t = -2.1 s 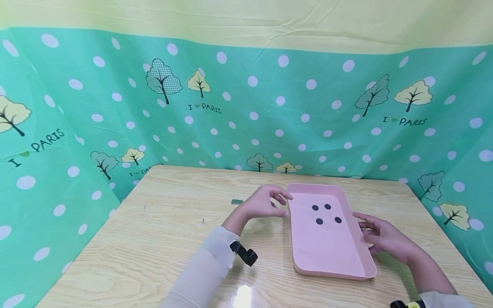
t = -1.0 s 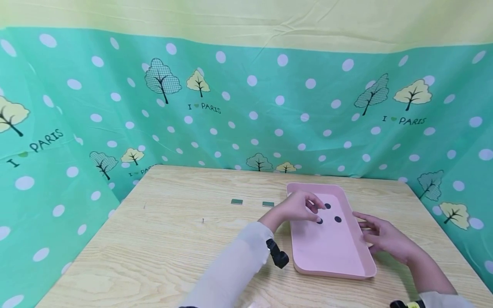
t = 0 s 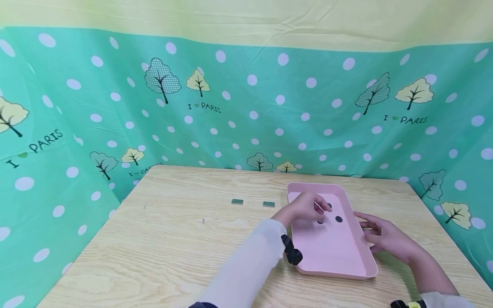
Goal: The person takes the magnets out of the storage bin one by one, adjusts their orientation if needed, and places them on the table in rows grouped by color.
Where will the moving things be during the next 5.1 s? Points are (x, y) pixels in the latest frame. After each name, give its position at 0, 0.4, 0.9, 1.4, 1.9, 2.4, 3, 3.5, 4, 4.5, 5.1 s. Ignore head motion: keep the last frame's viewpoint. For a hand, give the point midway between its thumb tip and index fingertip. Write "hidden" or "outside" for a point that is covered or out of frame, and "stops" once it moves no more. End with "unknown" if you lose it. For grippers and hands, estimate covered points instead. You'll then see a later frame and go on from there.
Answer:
round dark magnet: (320, 222) (321, 220) (320, 220) (322, 223) (326, 220) (324, 213) (314, 212) (302, 210) (291, 209) (276, 208) (270, 213)
left hand: (326, 217) (321, 223) (321, 225) (322, 227) (326, 224) (326, 216) (314, 216) (302, 213) (290, 213) (276, 211) (269, 216)

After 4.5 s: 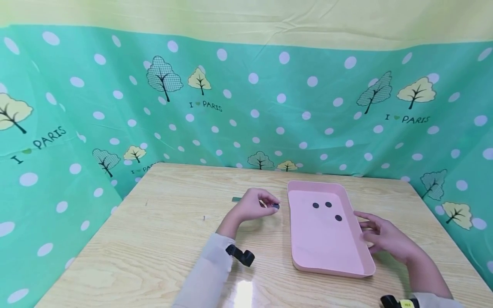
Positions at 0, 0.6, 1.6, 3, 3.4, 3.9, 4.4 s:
round dark magnet: (276, 206) (270, 211) (273, 219) hidden hidden (274, 221) hidden
left hand: (276, 209) (269, 214) (273, 222) (287, 217) (295, 216) (307, 209) (317, 202)

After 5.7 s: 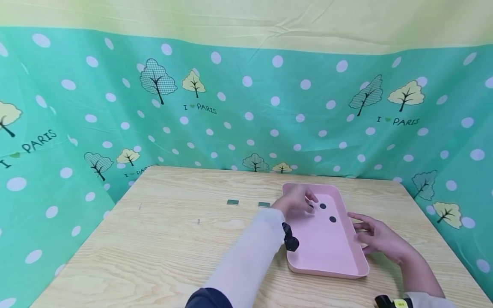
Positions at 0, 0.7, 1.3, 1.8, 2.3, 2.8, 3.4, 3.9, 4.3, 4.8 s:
round dark magnet: (311, 205) (311, 208) (315, 205) (315, 196) (310, 195) (304, 199) (291, 201) (281, 203) (272, 204) (265, 206)
left hand: (314, 209) (310, 211) (315, 209) (316, 197) (311, 196) (304, 200) (292, 203) (281, 204) (272, 206) (264, 209)

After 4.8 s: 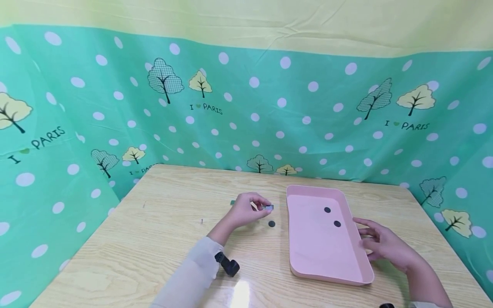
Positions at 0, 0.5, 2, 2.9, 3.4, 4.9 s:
round dark magnet: (270, 208) (262, 214) (255, 221) stops
left hand: (268, 211) (261, 216) (253, 225) (263, 216) (274, 214) (318, 216)

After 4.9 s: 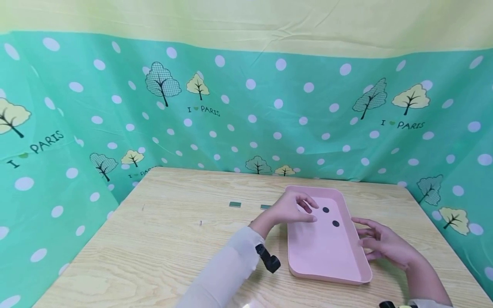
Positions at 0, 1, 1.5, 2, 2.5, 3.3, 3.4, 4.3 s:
round dark magnet: (336, 223) (336, 223) (336, 223) (336, 223) (338, 225) (339, 233) (339, 233) (339, 224)
left hand: (315, 216) (328, 218) (330, 222) (332, 225) (335, 228) (338, 235) (338, 236) (338, 229)

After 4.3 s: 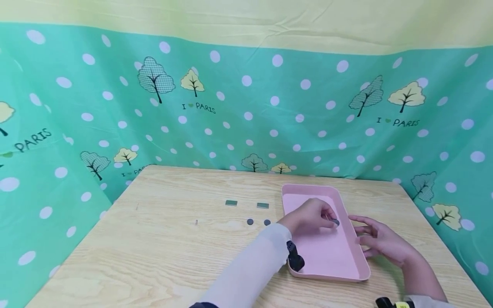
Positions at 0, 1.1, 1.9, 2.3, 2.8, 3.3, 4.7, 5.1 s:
round dark magnet: (336, 222) (330, 217) (312, 215) (302, 216) (290, 216) (274, 216) (239, 213) (235, 214)
left hand: (335, 227) (329, 221) (311, 219) (301, 219) (288, 219) (272, 220) (237, 217) (233, 218)

